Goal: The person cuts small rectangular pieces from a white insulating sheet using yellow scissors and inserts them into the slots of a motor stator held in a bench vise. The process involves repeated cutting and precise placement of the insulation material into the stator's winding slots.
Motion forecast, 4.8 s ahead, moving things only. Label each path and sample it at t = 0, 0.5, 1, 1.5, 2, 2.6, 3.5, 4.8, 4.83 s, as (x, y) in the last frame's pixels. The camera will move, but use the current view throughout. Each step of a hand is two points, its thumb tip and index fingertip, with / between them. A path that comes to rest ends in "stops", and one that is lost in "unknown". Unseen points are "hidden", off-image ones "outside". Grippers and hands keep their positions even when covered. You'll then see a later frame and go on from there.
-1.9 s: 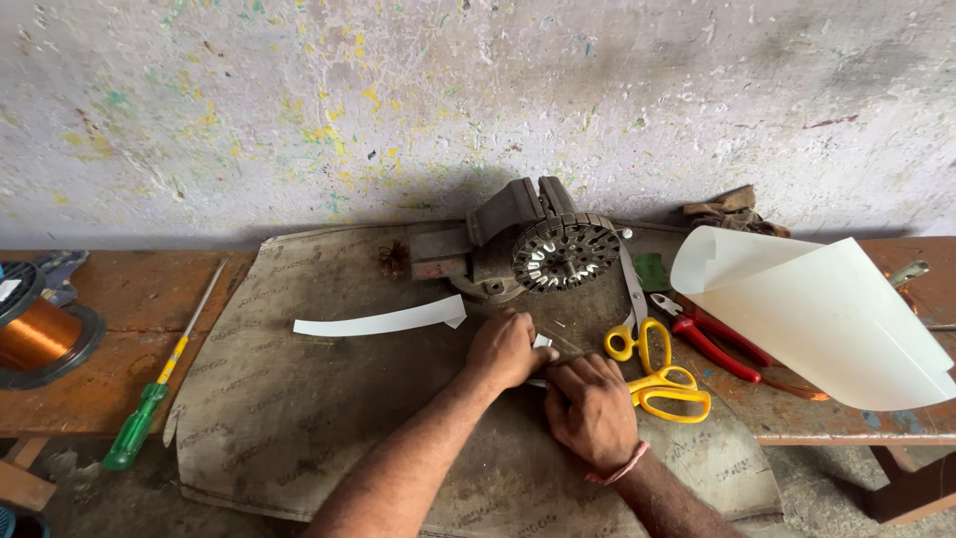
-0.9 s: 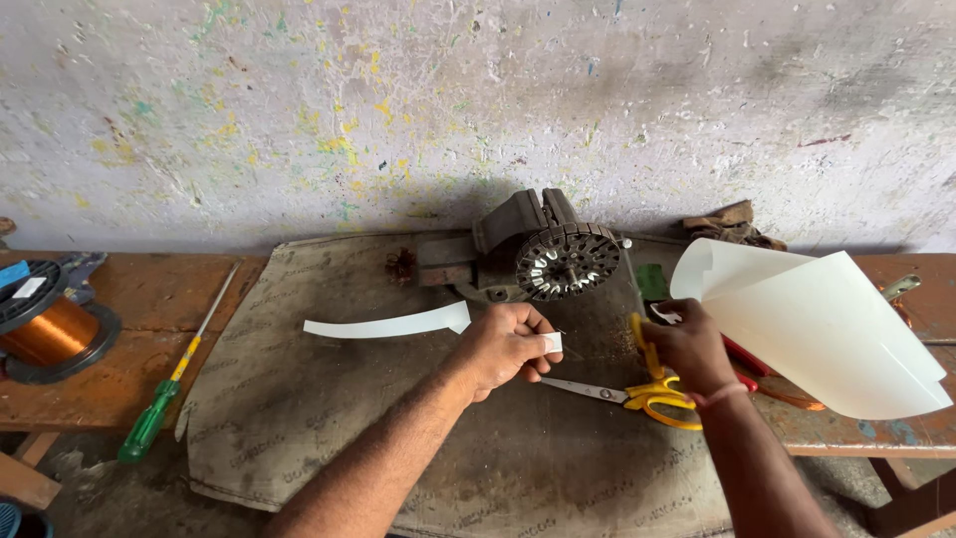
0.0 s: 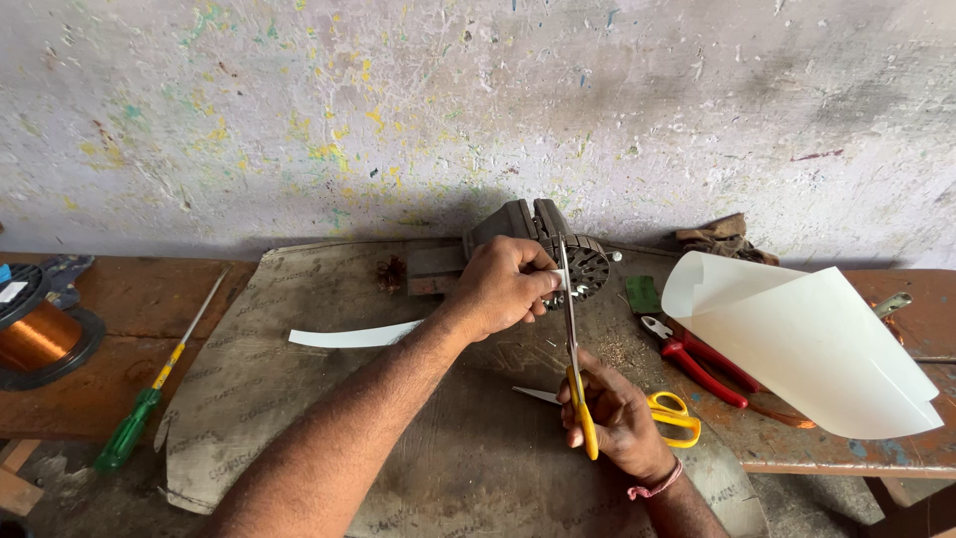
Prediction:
yellow-handled scissors: (574, 356) (574, 356) (575, 355) (615, 348) (629, 311) (622, 344) stops
small white insulation piece: (557, 279) (556, 280) (555, 281) (553, 287) (527, 329) (527, 338) (531, 372) (557, 255) (556, 255)
left hand: (556, 278)/(554, 281) (554, 278)/(552, 284) (553, 281)/(551, 286) (552, 290)/(546, 292) (527, 331)/(525, 319) (522, 336)/(522, 339) (525, 367)/(520, 366) (510, 348)/(509, 350) (510, 348)/(509, 351)
right hand: (569, 438)/(575, 351) (570, 436)/(573, 352) (573, 431)/(575, 354) (592, 407)/(602, 354) (602, 347)/(617, 341) (563, 350)/(560, 346) (537, 391)/(529, 357) (559, 261)/(563, 259) (558, 261)/(562, 259)

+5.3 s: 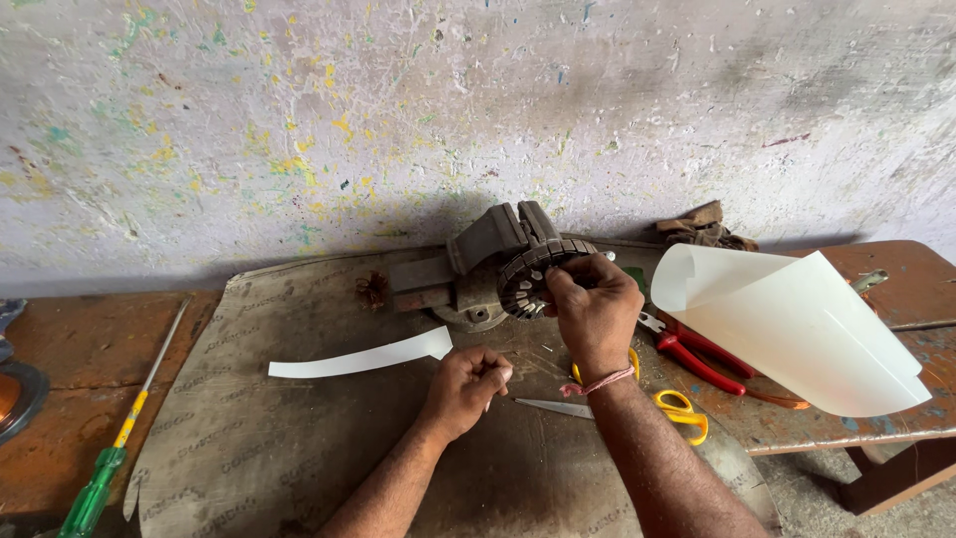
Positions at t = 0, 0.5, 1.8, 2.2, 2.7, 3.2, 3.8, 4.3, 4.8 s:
small white insulation piece: (551, 273) hidden (552, 274) (565, 299) (555, 276) (555, 267) stops
left hand: (508, 370)/(508, 375) (506, 370)/(506, 375) (505, 365)/(504, 371) (505, 366)/(504, 372) (556, 302)/(517, 225) (565, 277)/(551, 230) (567, 276)/(549, 222) (566, 272)/(546, 224) (564, 268)/(554, 243)
right hand: (555, 269)/(554, 271) (553, 267)/(553, 273) (548, 285)/(557, 282) (550, 281)/(553, 283) (583, 285)/(609, 255) (572, 285)/(610, 250) stops

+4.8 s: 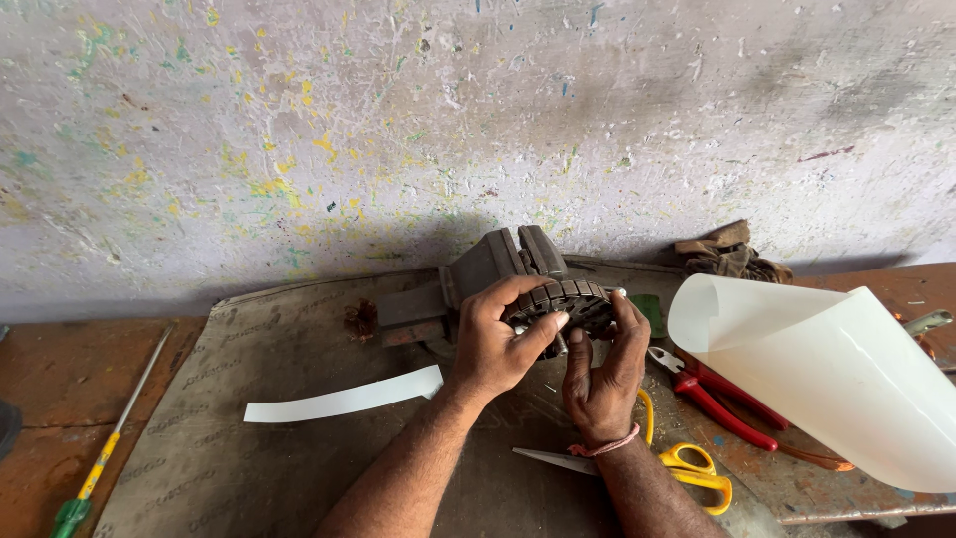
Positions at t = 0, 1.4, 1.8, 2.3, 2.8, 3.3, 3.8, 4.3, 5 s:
left hand: (564, 315)/(553, 285) (555, 317)/(546, 302) (552, 318)/(544, 303) (558, 317)/(550, 302) (560, 308)/(549, 303) (564, 307)/(556, 298) (548, 352)/(539, 284) (536, 296)/(546, 293) (531, 295)/(545, 302)
right hand: (578, 330)/(616, 293) (585, 329)/(622, 294) (586, 330)/(622, 294) (589, 332)/(624, 295) (587, 337)/(626, 295) (590, 343)/(630, 296) (601, 346)/(636, 300) (551, 361)/(568, 324) (539, 344)/(556, 317)

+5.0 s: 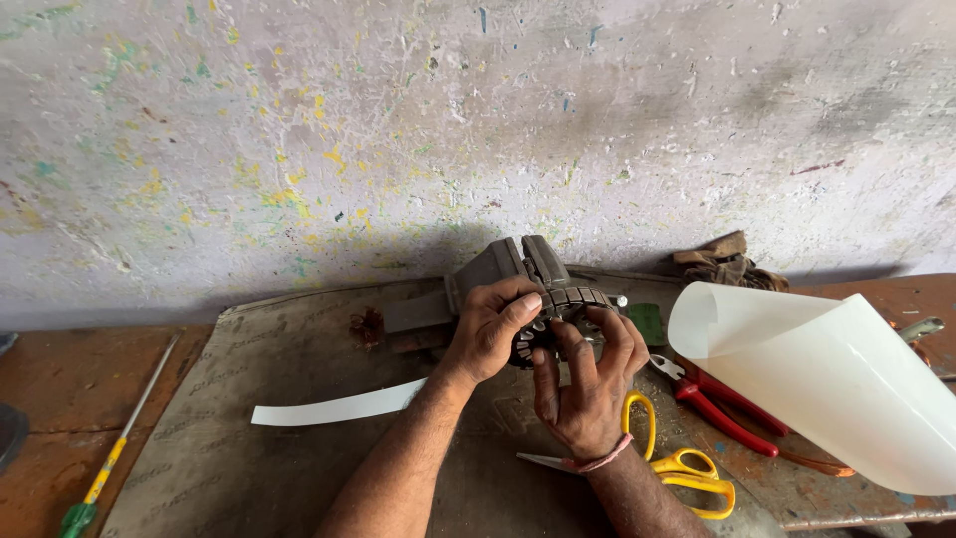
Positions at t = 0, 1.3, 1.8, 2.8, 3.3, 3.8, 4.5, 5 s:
yellow-handled scissors: (577, 468) (577, 468) (577, 468) (606, 471) (700, 461) (685, 454) (682, 450) (689, 446)
small white insulation piece: (438, 399) (438, 399) (438, 399) (508, 427) (546, 457) stops
long white insulation strip: (348, 407) (333, 417) (317, 417) (321, 409) stops
left hand: (533, 300)/(546, 307) (430, 403)/(414, 373) (406, 375)/(397, 354) (497, 424)/(493, 423) (533, 447)/(532, 444) stops
right hand: (541, 348)/(558, 321) (620, 330)/(630, 313) (621, 330)/(631, 313) (605, 468)/(612, 441) (606, 445)/(601, 428) (552, 451)/(541, 434) (551, 448)/(547, 437) (552, 448)/(554, 443)

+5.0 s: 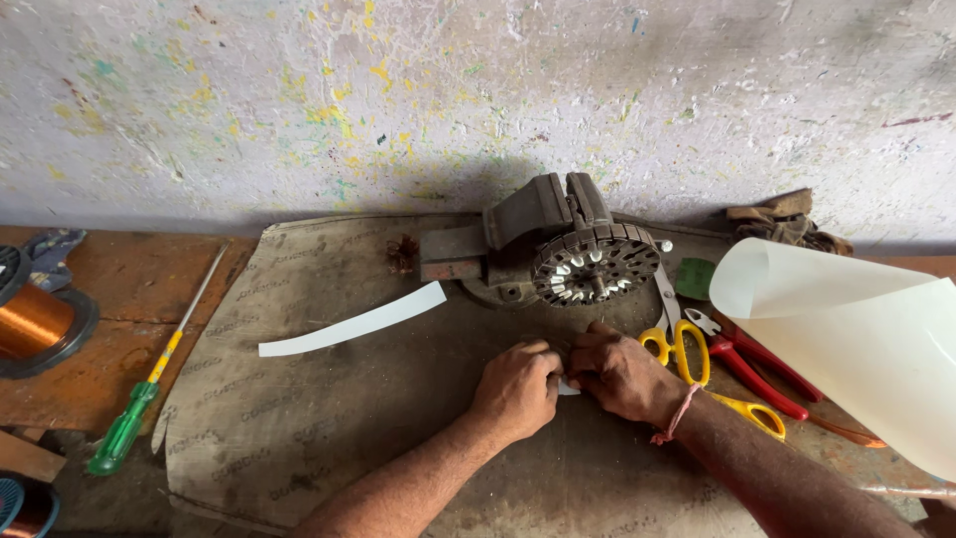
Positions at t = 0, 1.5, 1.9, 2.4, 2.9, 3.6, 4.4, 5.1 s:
yellow-handled scissors: (714, 398) (646, 364) (764, 427) (778, 413) (702, 399) (694, 381) (692, 424) (695, 404)
small white insulation piece: (568, 386) (572, 385) (574, 375) (572, 375) (569, 373) (571, 371) stops
left hand: (555, 378)/(554, 378) (559, 390)/(553, 382) (579, 382)/(556, 379) (568, 391)/(556, 383) (567, 398)/(553, 389) (567, 397)/(552, 389) (555, 392)/(548, 351) (535, 382)/(555, 319)
right hand: (575, 384)/(578, 380) (674, 376)/(653, 356) (635, 368)/(616, 337) (636, 353)/(630, 344) (583, 373)/(596, 369) (585, 368)/(589, 360) (590, 393)/(572, 363) (598, 400)/(574, 378)

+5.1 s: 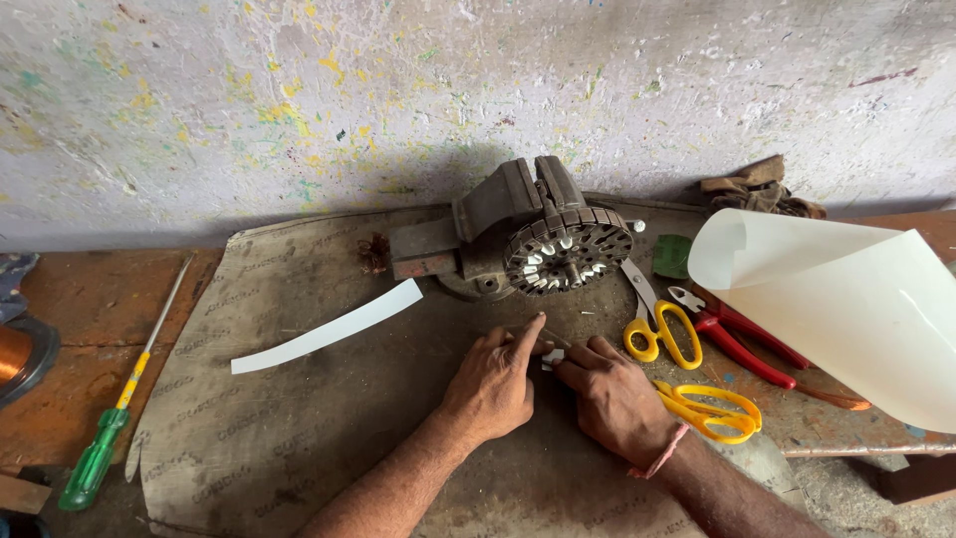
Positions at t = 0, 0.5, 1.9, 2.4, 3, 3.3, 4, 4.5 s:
yellow-handled scissors: (648, 306) (648, 306) (648, 306) (648, 306) (659, 311) (656, 305) (688, 317) (660, 331)
yellow-handled scissors: (666, 396) (681, 436) (726, 457) stops
small white insulation piece: (553, 357) (551, 365) (550, 370) (550, 372) (551, 365) (554, 374) (589, 275) (601, 219)
left hand: (518, 376)/(533, 313) (529, 375)/(539, 328) (546, 366)/(543, 347) (540, 364)/(543, 344) (538, 356)/(548, 353) (553, 374)/(553, 357) (589, 279)/(602, 274) (606, 216)/(601, 219)
right hand: (581, 389)/(556, 370) (583, 400)/(553, 379) (560, 365)/(552, 353) (559, 368)/(553, 355) (641, 336)/(664, 314) (640, 332)/(660, 292) (677, 373)/(666, 294) (658, 413)/(632, 318)

